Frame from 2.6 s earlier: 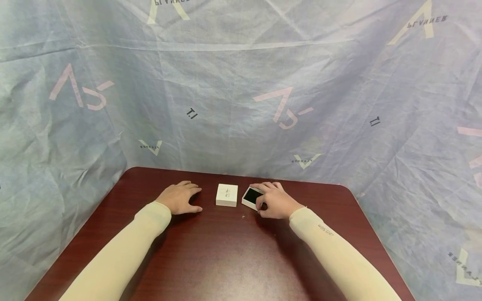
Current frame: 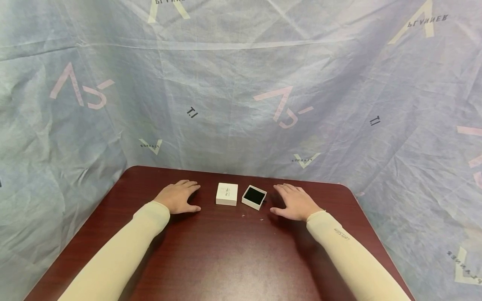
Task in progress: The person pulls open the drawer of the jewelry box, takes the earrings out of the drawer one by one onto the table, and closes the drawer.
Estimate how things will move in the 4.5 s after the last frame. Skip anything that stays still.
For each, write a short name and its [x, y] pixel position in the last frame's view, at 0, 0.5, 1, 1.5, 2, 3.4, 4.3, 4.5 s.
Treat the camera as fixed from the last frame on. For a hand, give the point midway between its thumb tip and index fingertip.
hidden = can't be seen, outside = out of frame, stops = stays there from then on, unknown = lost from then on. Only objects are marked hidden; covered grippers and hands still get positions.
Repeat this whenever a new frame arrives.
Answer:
right hand: [273, 197] [277, 198] [277, 198] [275, 198] [271, 199] [262, 200] [256, 198] [255, 198]

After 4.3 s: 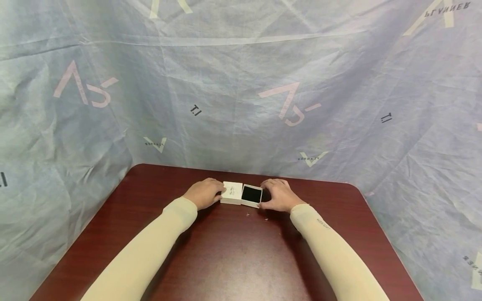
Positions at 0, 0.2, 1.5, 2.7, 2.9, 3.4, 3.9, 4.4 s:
right hand: [260, 198] [260, 197] [255, 196] [252, 195] [251, 195] [250, 195] stops

